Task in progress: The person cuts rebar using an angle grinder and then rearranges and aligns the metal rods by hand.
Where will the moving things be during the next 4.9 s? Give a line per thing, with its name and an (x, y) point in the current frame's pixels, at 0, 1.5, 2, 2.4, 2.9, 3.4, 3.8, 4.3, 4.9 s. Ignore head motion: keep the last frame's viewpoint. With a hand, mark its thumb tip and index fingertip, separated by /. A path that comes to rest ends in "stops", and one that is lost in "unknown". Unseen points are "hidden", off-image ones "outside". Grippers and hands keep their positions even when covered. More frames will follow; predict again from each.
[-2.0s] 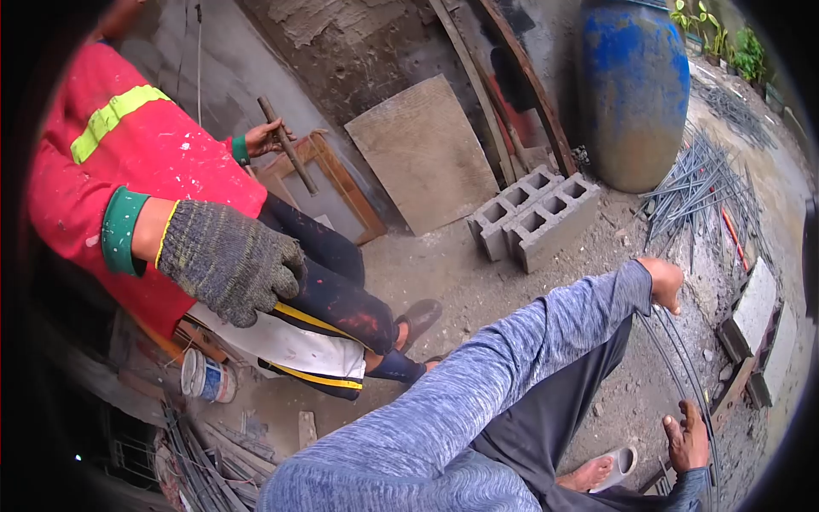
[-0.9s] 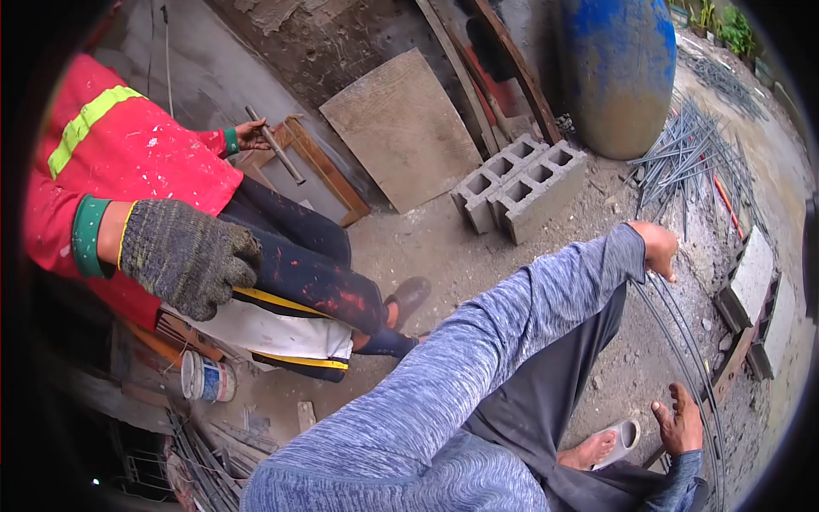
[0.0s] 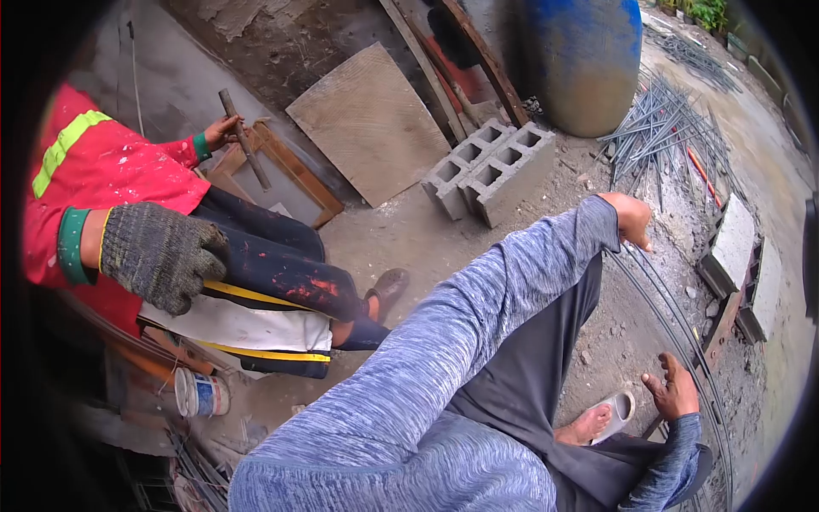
left hand: (648, 253)/(622, 240) (686, 427)/(725, 371) (648, 352)/(659, 319) (623, 356)/(635, 329) (633, 362)/(650, 334) (637, 358)/(646, 333) (635, 363)/(641, 331) stops
right hand: (647, 381)/(667, 357) (731, 355)/(697, 314) (657, 381)/(671, 365) (589, 397)/(605, 383) (593, 392)/(606, 378) (596, 395)/(610, 374) (594, 400)/(613, 375) (600, 400)/(621, 379) (596, 399)/(618, 373)

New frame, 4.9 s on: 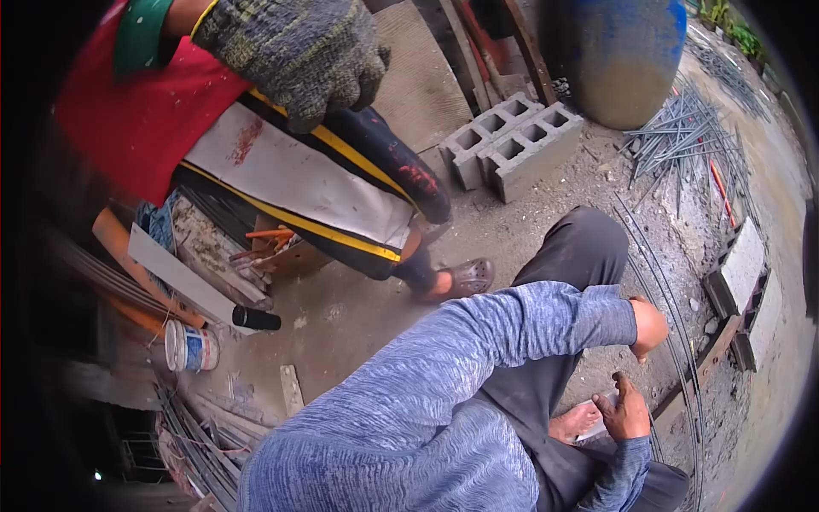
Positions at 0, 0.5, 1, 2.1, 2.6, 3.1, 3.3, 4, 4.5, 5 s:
left hand: (637, 364)/(643, 338) (637, 367)/(642, 343) (638, 372)/(649, 351) (636, 375)/(646, 348) (628, 373)/(642, 344) (621, 364)/(637, 336) stops

